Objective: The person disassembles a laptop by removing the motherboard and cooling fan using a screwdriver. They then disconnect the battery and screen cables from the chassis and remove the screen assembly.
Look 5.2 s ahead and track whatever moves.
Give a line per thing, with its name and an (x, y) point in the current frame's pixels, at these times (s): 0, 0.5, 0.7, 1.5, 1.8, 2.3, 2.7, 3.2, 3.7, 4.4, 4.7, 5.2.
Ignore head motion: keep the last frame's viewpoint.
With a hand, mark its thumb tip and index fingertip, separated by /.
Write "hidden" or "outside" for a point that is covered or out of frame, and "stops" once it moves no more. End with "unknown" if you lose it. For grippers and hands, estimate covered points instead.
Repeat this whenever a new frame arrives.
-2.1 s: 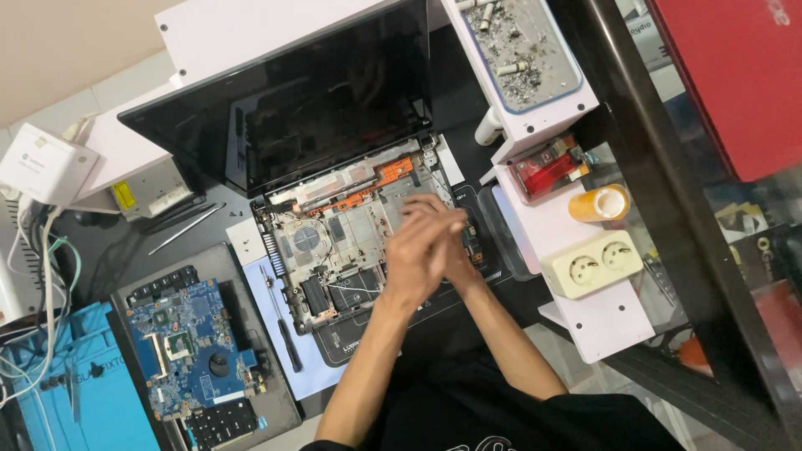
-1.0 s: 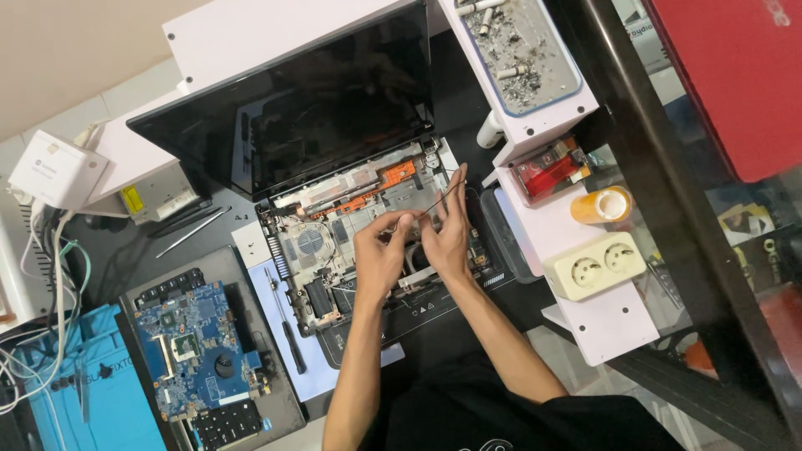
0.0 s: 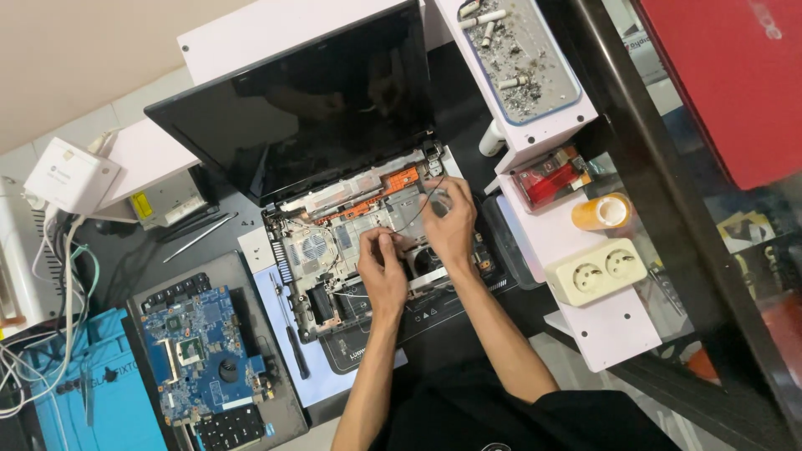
thin black cable: (419, 213) (427, 220) (426, 220) (431, 223) (429, 218) (429, 220) (429, 219) (435, 221) (434, 225) (382, 246) (390, 225) (390, 225)
thin white cable: (350, 294) (350, 294) (350, 294) (350, 294) (350, 294) (350, 294) (350, 294) (350, 294) (350, 294) (350, 294) (336, 294) (332, 294)
left hand: (387, 234)/(393, 236) (384, 236)/(390, 238) (383, 236)/(389, 237) (384, 237)/(390, 237) (384, 236)/(390, 237) (387, 237)/(392, 236) (386, 237)/(392, 237) (384, 238)/(391, 238) (394, 243)/(394, 240) (302, 298)/(306, 283) (278, 307)/(277, 291) (284, 305)/(285, 290)
right hand: (423, 197)/(427, 184) (434, 179)/(440, 169) (434, 181)/(441, 174) (436, 176)/(443, 179) (435, 171)/(441, 169) (433, 172)/(438, 171) (432, 173)/(437, 170) (439, 163)/(444, 164) (427, 171)/(433, 165) (380, 208)/(377, 201) (341, 304)/(347, 290) (337, 302)/(342, 291)

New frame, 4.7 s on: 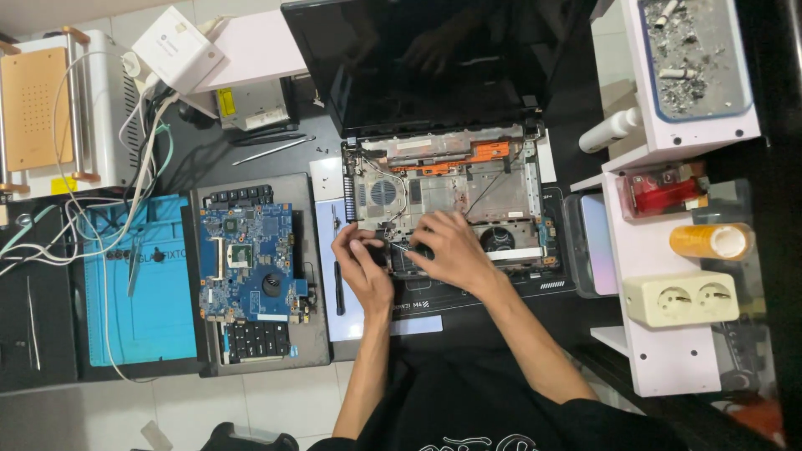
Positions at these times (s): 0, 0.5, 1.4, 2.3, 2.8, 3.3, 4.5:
thin white cable: (401, 247) (397, 245) (401, 246) (403, 243) (401, 221) (403, 212) (400, 167)
left hand: (353, 240)/(355, 224) (359, 240)/(361, 226) (365, 240)/(365, 229) (376, 239)/(371, 227) (377, 240)/(372, 226) (386, 226)/(387, 223) (378, 189)/(384, 190)
right hand: (409, 256)/(418, 245) (408, 252)/(415, 243) (392, 229)/(391, 223) (397, 229)/(399, 216) (416, 212)/(421, 201) (423, 200)/(424, 191) (421, 188)/(416, 173)

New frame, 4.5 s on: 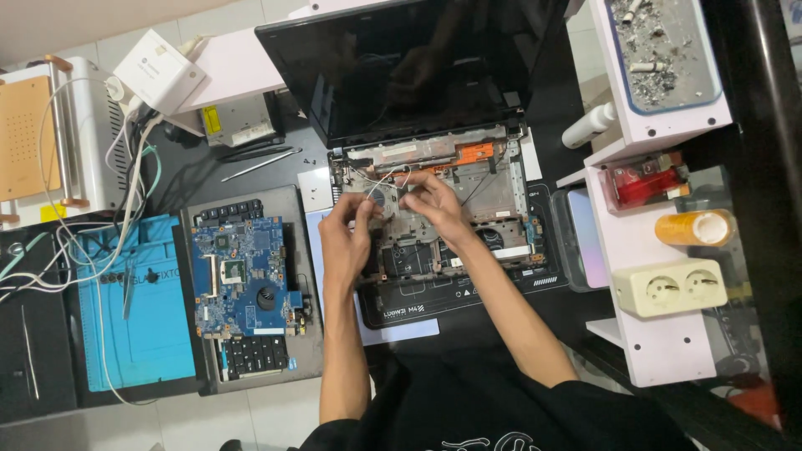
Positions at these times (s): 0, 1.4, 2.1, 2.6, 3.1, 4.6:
thin white cable: (386, 178) (401, 234) (385, 234) (384, 233) (383, 234) (445, 219)
left hand: (364, 201)/(369, 202) (424, 279)/(417, 280) (406, 263)/(402, 268) (401, 263)/(400, 271) (399, 264)/(398, 273) (370, 228)/(372, 228)
right hand: (407, 198)/(402, 182) (372, 190)/(381, 191) (371, 178)/(375, 173) (372, 172)/(377, 168) (373, 169)/(379, 167) (504, 145)/(509, 126)

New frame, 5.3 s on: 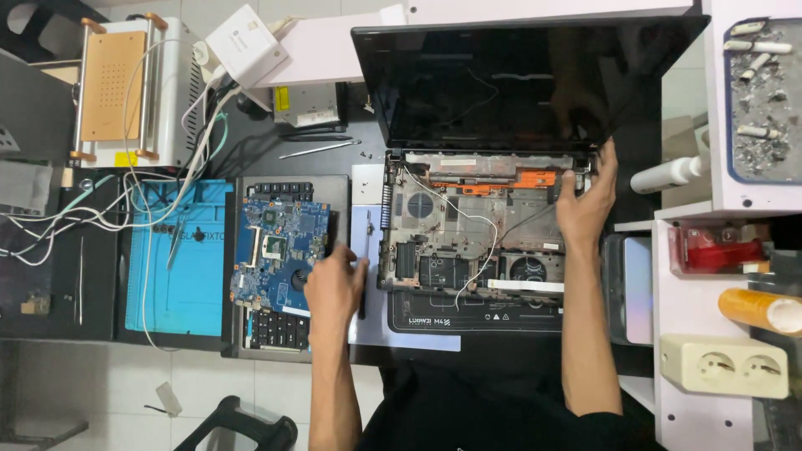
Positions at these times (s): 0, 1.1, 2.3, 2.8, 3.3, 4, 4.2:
black-handled screwdriver: (365, 278) (576, 157) (617, 166) (622, 166) (622, 168) stops
left hand: (361, 258)/(353, 260) (534, 159)/(536, 154) (582, 152)/(588, 149) (592, 148)/(596, 146) (599, 148)/(599, 145) (618, 148)/(614, 146) (618, 144)/(617, 142)
right hand: (569, 175)/(610, 139) (575, 180)/(602, 156) (574, 180)/(603, 156) (574, 180)/(600, 156) (572, 181)/(599, 157) (569, 182)/(594, 165) (569, 182)/(595, 164)

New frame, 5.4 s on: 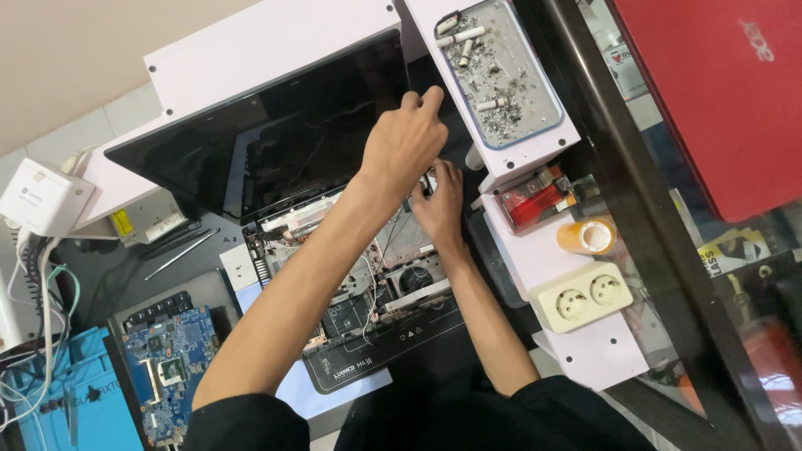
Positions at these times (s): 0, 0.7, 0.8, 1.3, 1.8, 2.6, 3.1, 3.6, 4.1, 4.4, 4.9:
black-handled screwdriver: hidden hidden hidden hidden (401, 162) (334, 281) (300, 307) (294, 312) (297, 310) (307, 300) (328, 243)
left hand: (424, 136)/(418, 135) (419, 136)/(417, 134) (422, 134)/(420, 132) (413, 143)/(416, 135) (376, 146)/(374, 138) (313, 296)/(314, 298) (287, 328)/(298, 327) (279, 335)/(294, 333) (281, 333)/(296, 332) (297, 322)/(297, 318) (331, 240)/(324, 236)
right hand: (415, 181)/(425, 165) (416, 181)/(426, 163) (415, 181)/(425, 163) (416, 182)/(425, 157) (414, 180)/(421, 166) (403, 180)/(398, 171) (246, 258)/(245, 248) (225, 240)/(223, 245) (253, 249)/(245, 241) (399, 193)/(403, 170) (412, 196)/(416, 166)

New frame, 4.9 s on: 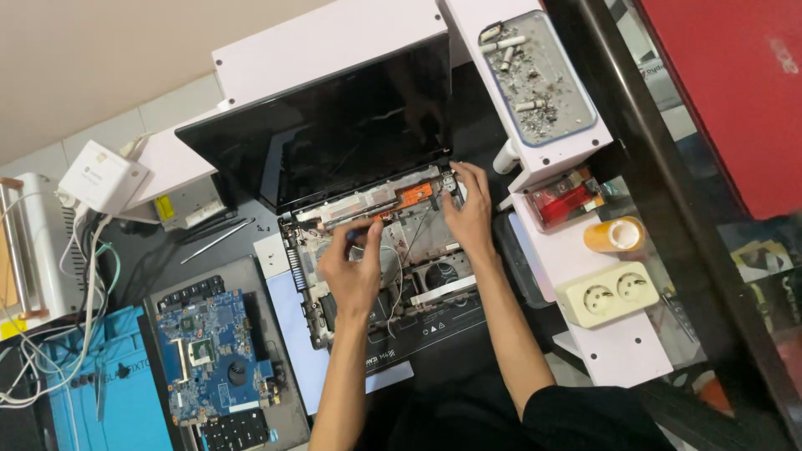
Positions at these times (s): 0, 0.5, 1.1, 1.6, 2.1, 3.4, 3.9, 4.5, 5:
black-handled screwdriver: (371, 227) (411, 166) (429, 155) (461, 152) (456, 140) hidden hidden hidden hidden
left hand: (374, 224)/(367, 220) (418, 165)/(414, 161) (435, 155)/(429, 150) (470, 147)/(462, 136) (466, 141)/(455, 131) (453, 142)/(457, 133) (455, 142)/(456, 133) (449, 141)/(449, 138) (447, 140)/(448, 137)

